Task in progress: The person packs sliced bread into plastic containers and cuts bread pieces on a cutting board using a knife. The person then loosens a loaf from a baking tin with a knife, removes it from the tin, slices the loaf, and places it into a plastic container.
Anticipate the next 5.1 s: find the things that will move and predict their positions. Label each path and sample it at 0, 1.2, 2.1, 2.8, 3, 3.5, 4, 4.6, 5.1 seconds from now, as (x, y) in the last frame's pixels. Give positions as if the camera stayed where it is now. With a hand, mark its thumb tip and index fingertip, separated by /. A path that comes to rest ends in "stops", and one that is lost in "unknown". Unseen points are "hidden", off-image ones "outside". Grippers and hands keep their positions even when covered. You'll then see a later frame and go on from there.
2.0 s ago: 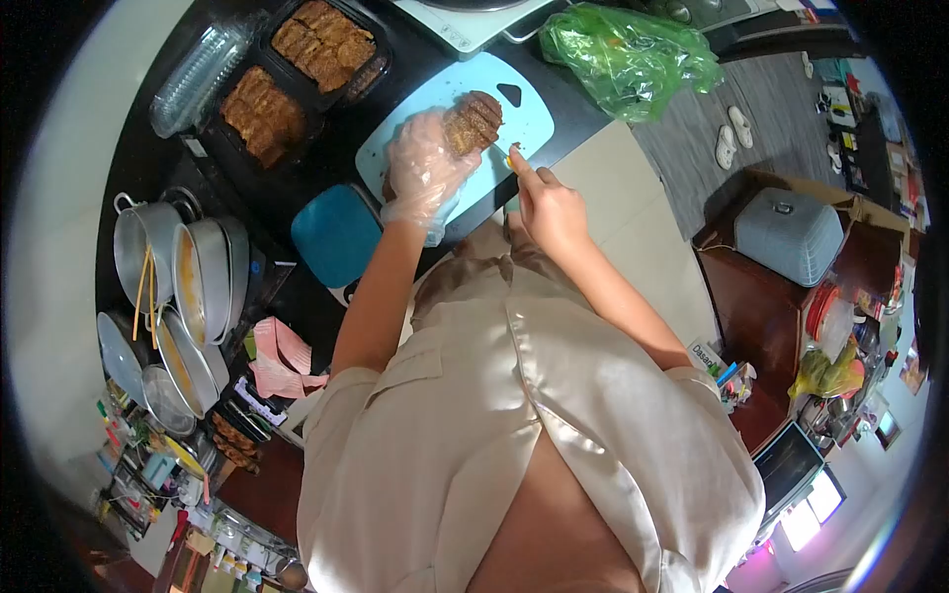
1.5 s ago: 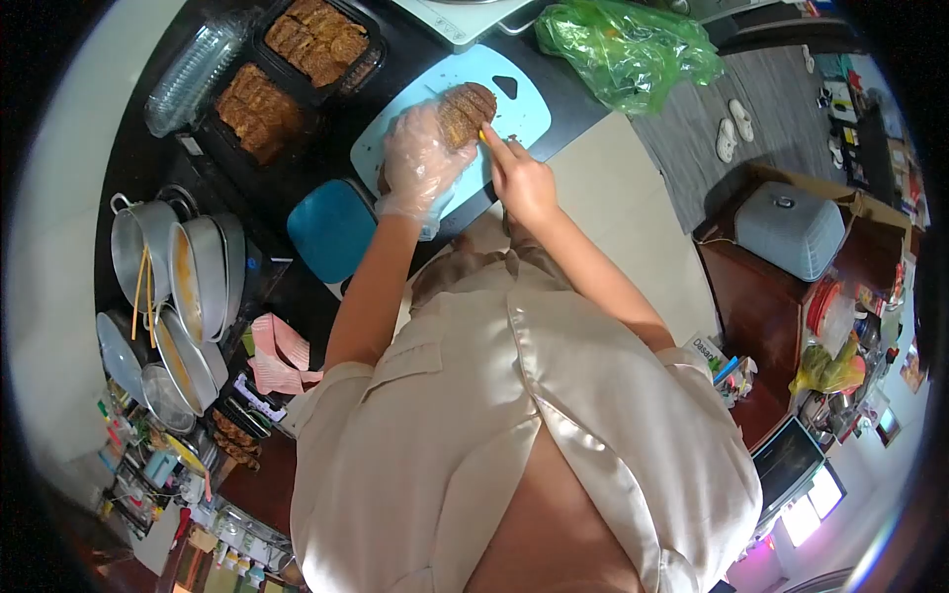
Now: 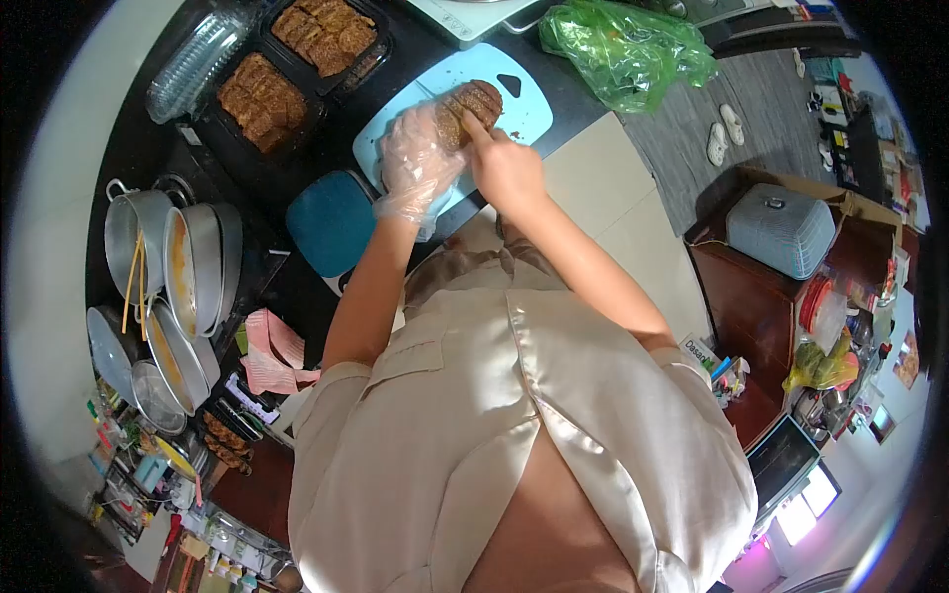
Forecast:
yellow-handled knife: (464, 117) (505, 170) (464, 139) (469, 146) (501, 178) (478, 164) (468, 159) (479, 170) (466, 159)
left hand: (463, 142)/(437, 111) (466, 144)/(437, 110) (459, 155)/(426, 113) (460, 154)/(431, 119) (461, 154)/(427, 117) (454, 163)/(416, 117) stops
right hand: (478, 151)/(467, 111) (522, 200)/(513, 162) (483, 170)/(472, 131) (488, 178)/(475, 139) (518, 205)/(509, 170) (494, 196)/(484, 159) (482, 185)/(470, 148) (493, 201)/(485, 164) (486, 195)/(477, 158)

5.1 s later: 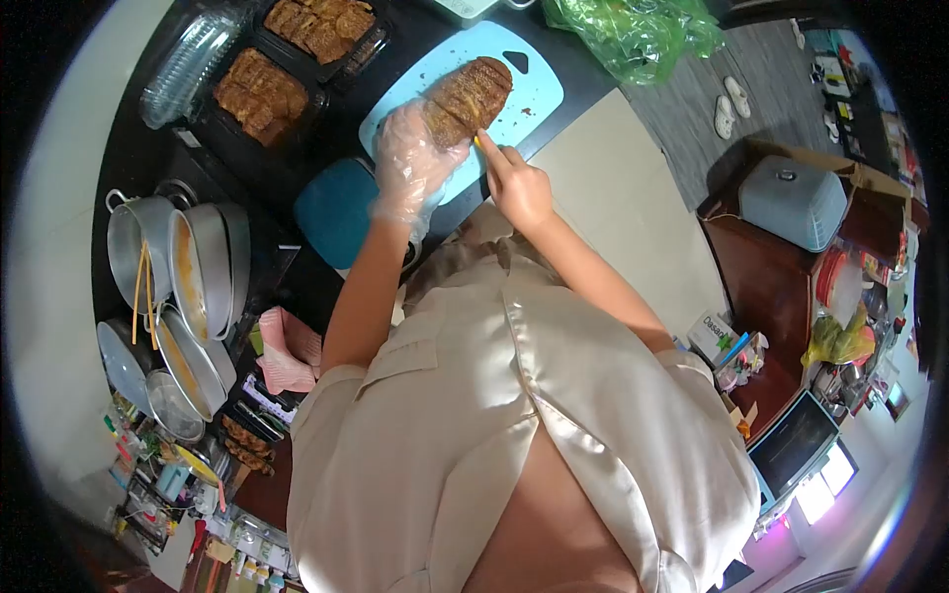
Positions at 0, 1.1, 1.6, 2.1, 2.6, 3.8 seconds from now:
yellow-handled knife: (476, 139) (449, 129) (470, 147) (461, 143) (488, 167) (462, 156)
left hand: (465, 143)/(428, 102) (454, 150)/(418, 111) (451, 153)/(416, 111) (455, 153)/(421, 114) (454, 151)/(421, 112) (446, 157)/(408, 120)
right hand: (499, 175)/(488, 137) (466, 157)/(454, 121) (492, 180)/(480, 142) (479, 171)/(467, 135) (505, 198)/(495, 160) (477, 184)/(464, 146)

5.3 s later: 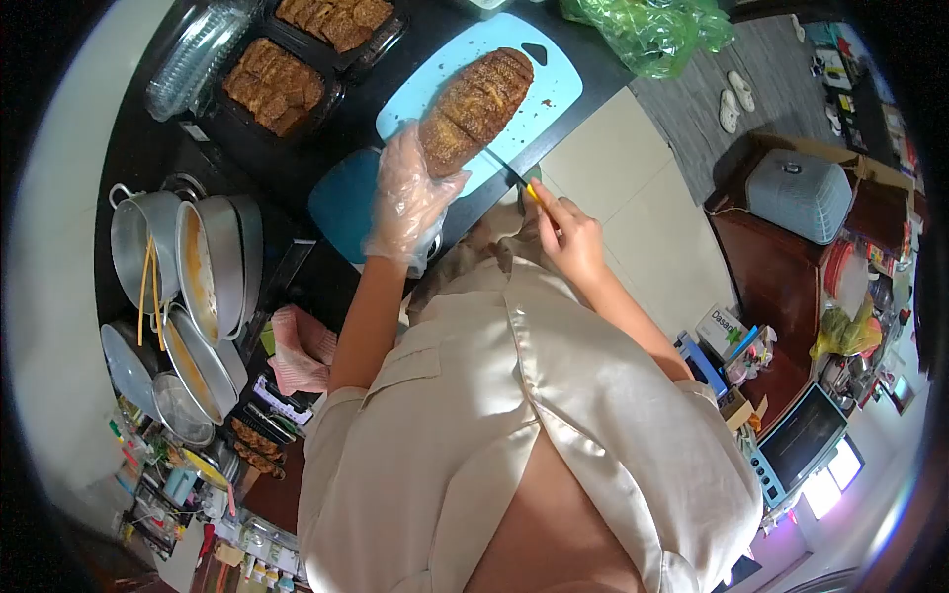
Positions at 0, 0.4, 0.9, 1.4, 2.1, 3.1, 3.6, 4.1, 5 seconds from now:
yellow-handled knife: (528, 187) (463, 147) (478, 161) (464, 151) (496, 187) (460, 161) (488, 186) (476, 191) (459, 177)
left hand: (463, 169)/(420, 121) (458, 165)/(427, 125) (453, 163)/(425, 126) (460, 163)/(432, 129) (451, 178)/(415, 134) (446, 171)/(420, 142) (445, 170)/(417, 140) (438, 180)/(414, 153) (436, 177)/(415, 155)
right hand: (543, 210)/(533, 181) (484, 174)/(470, 141) (494, 193)/(487, 153) (482, 181)/(471, 142) (513, 215)/(502, 179) (481, 196)/(470, 157) (505, 213)/(492, 180) (491, 218)/(481, 183) (478, 205)/(466, 169)

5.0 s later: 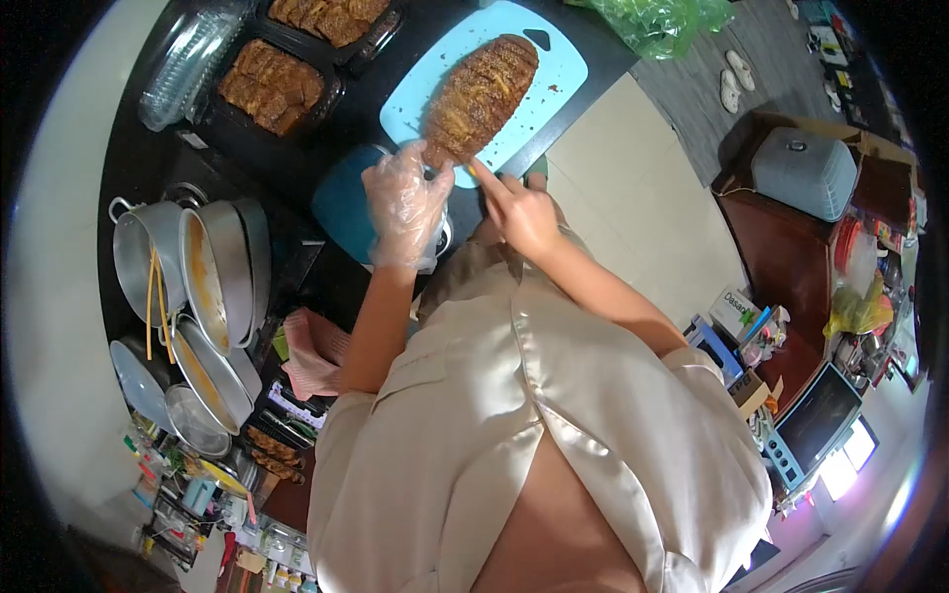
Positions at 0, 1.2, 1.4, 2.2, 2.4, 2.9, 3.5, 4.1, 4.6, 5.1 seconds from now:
brown bread loaf: (479, 101) (481, 98) (478, 97) (479, 69) outside outside outside outside outside outside
yellow-handled knife: (469, 168) (583, 48) (579, 36) outside outside hidden outside outside outside outside
left hand: (446, 168)/(423, 147) (438, 150)/(432, 141) (412, 144)/(428, 128) (415, 102)/(448, 64) (380, 28)/outside outside outside outside outside outside
right hand: (489, 195)/(476, 159) (603, 51)/(604, 53) (598, 34)/(599, 36) outside outside unknown

